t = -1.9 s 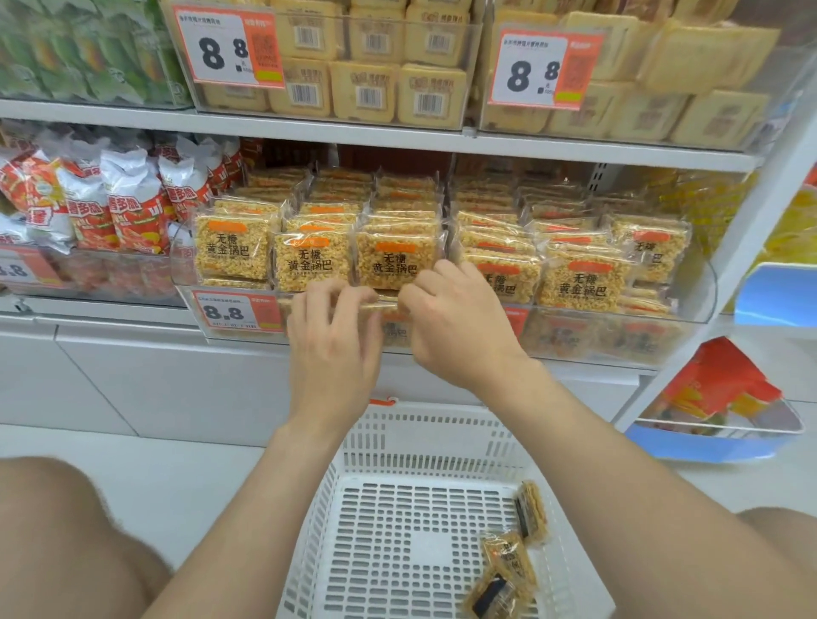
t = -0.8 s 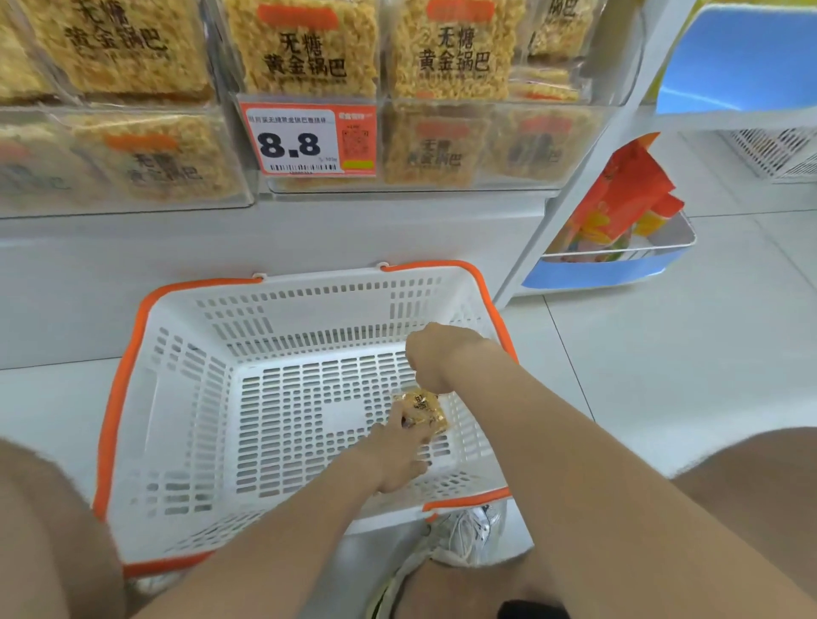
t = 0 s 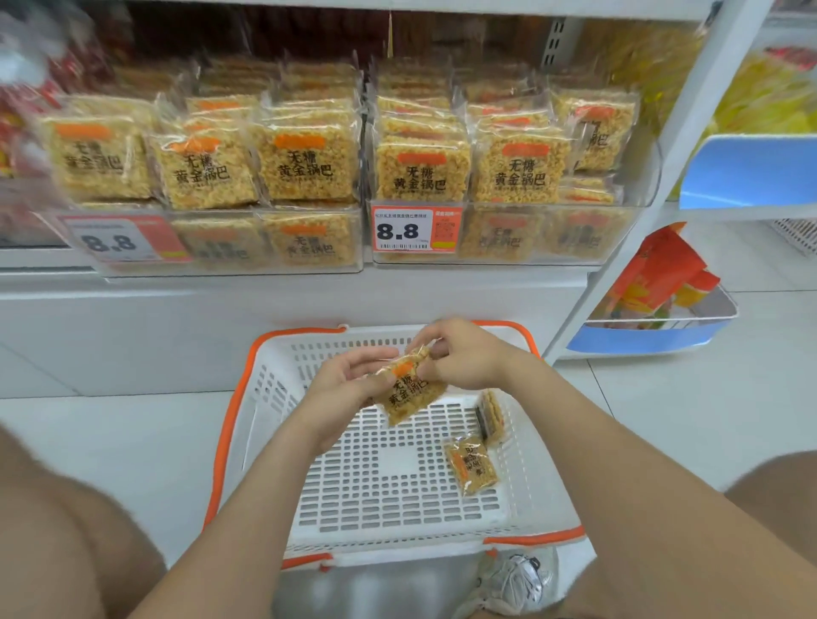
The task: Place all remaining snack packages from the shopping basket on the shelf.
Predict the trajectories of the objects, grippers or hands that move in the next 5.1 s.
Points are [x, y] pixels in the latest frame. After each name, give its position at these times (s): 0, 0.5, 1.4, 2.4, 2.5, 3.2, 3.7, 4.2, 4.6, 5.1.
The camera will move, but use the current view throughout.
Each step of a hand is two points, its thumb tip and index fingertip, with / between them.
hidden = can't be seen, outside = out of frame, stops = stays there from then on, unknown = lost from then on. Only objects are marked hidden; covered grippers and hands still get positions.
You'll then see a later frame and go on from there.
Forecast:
golden rice cracker packet: [410, 387] [336, 323] [121, 160] [112, 182] stops
golden rice cracker packet: [492, 417] [492, 417] [492, 417] [492, 417] [492, 417] [492, 417] [487, 403] [457, 424] [441, 434] [391, 350]
left hand: [392, 382]/[397, 359] [288, 297]/[312, 277] [31, 173]/[17, 117] [129, 206]/[143, 191] [193, 237]/[196, 227] [403, 417]/[401, 429] [391, 431]/[393, 442] [369, 440]/[372, 444] [371, 432]/[371, 440] [362, 354]/[367, 336]
right hand: [418, 371]/[409, 357] [324, 299]/[327, 291] [94, 130]/[88, 106] [163, 219]/[172, 233] [233, 269]/[229, 279] [503, 404]/[500, 405] [463, 436]/[475, 420] [455, 431]/[472, 407] [434, 451]/[453, 411] [413, 333]/[421, 349]

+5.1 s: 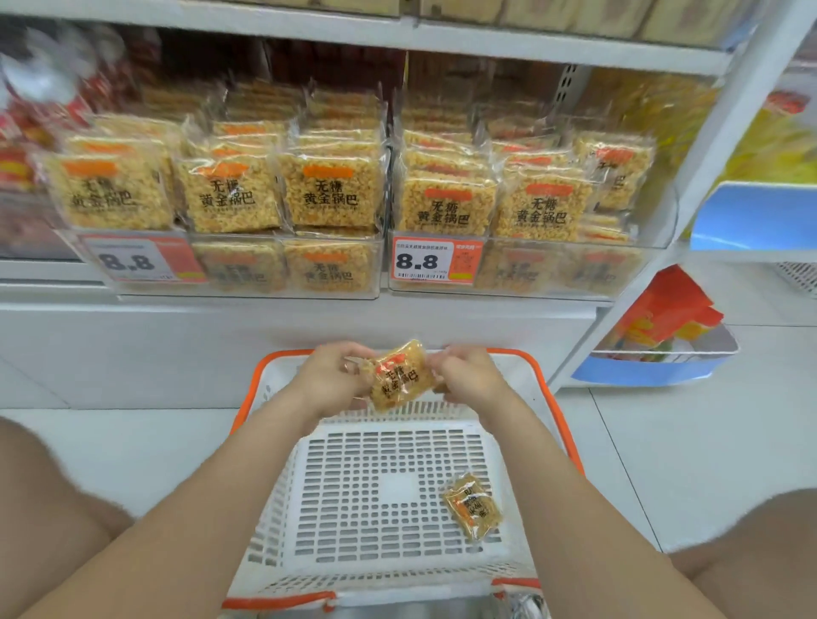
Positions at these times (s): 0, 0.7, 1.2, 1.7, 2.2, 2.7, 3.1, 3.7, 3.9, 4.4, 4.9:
golden rice cracker packet: [398, 375] [455, 271] [615, 162] [597, 176] [592, 189] [617, 195] stops
golden rice cracker packet: [471, 505] [471, 505] [471, 505] [471, 505] [471, 505] [471, 505] [471, 505] [483, 510] [479, 510] [451, 464] [406, 378]
left hand: [372, 381]/[378, 361] [445, 249]/[455, 216] [527, 253]/[561, 207] [508, 266]/[542, 196] [511, 270]/[543, 195] [498, 270]/[514, 264] [475, 411]/[477, 416] [446, 514]/[494, 488] [444, 520]/[486, 489] [462, 490]/[446, 422] [409, 339]/[396, 373]
right hand: [424, 361]/[431, 377] [472, 265]/[487, 263] [636, 179]/[654, 167] [640, 183]/[610, 136] [633, 187]/[604, 151] [593, 245]/[585, 231] [534, 440]/[525, 441] [536, 481]/[529, 480] [526, 478]/[523, 485] [510, 464]/[502, 469] [427, 378]/[418, 384]

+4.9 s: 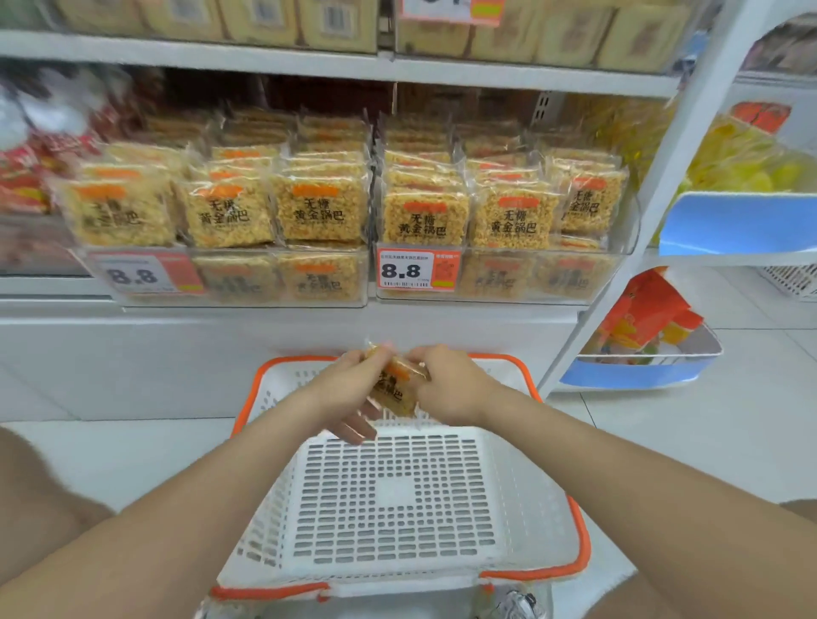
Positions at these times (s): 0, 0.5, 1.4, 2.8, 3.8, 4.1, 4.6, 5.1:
golden rice cracker packet: [394, 382] [327, 312] [308, 205] [314, 201] [313, 210] stops
left hand: [395, 344]/[385, 377] [297, 250]/[301, 290] [281, 181]/[287, 159] [277, 160]/[286, 113] [476, 190]/[438, 180] [499, 203]/[435, 168] [448, 205]/[441, 204] [400, 245]/[400, 243]
right hand: [412, 380]/[405, 387] [338, 291]/[337, 268] [324, 199]/[309, 166] [328, 162]/[328, 139] [537, 140]/[535, 149] [537, 155]/[548, 170] [503, 220]/[490, 224] [459, 239]/[473, 237]

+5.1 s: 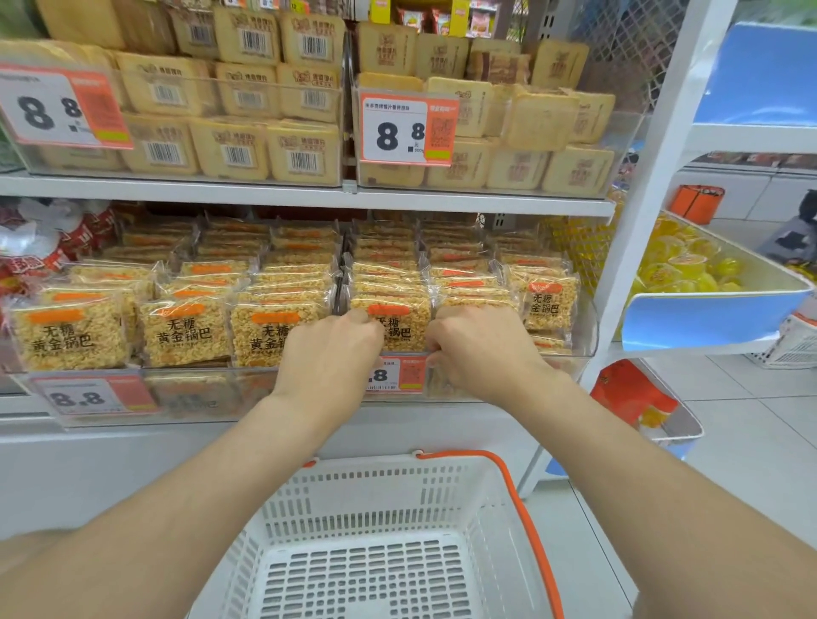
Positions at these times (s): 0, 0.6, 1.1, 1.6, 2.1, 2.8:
left hand: [365, 355]/[365, 355] [348, 338]/[360, 335] [349, 348]/[364, 342] [324, 327]/[327, 320] [168, 378]/[172, 371] [170, 342]/[186, 341]
right hand: [424, 348]/[438, 345] [427, 318]/[438, 315] [454, 340]/[450, 335] [359, 355]/[370, 356] [301, 394]/[277, 390] [301, 356]/[285, 344]

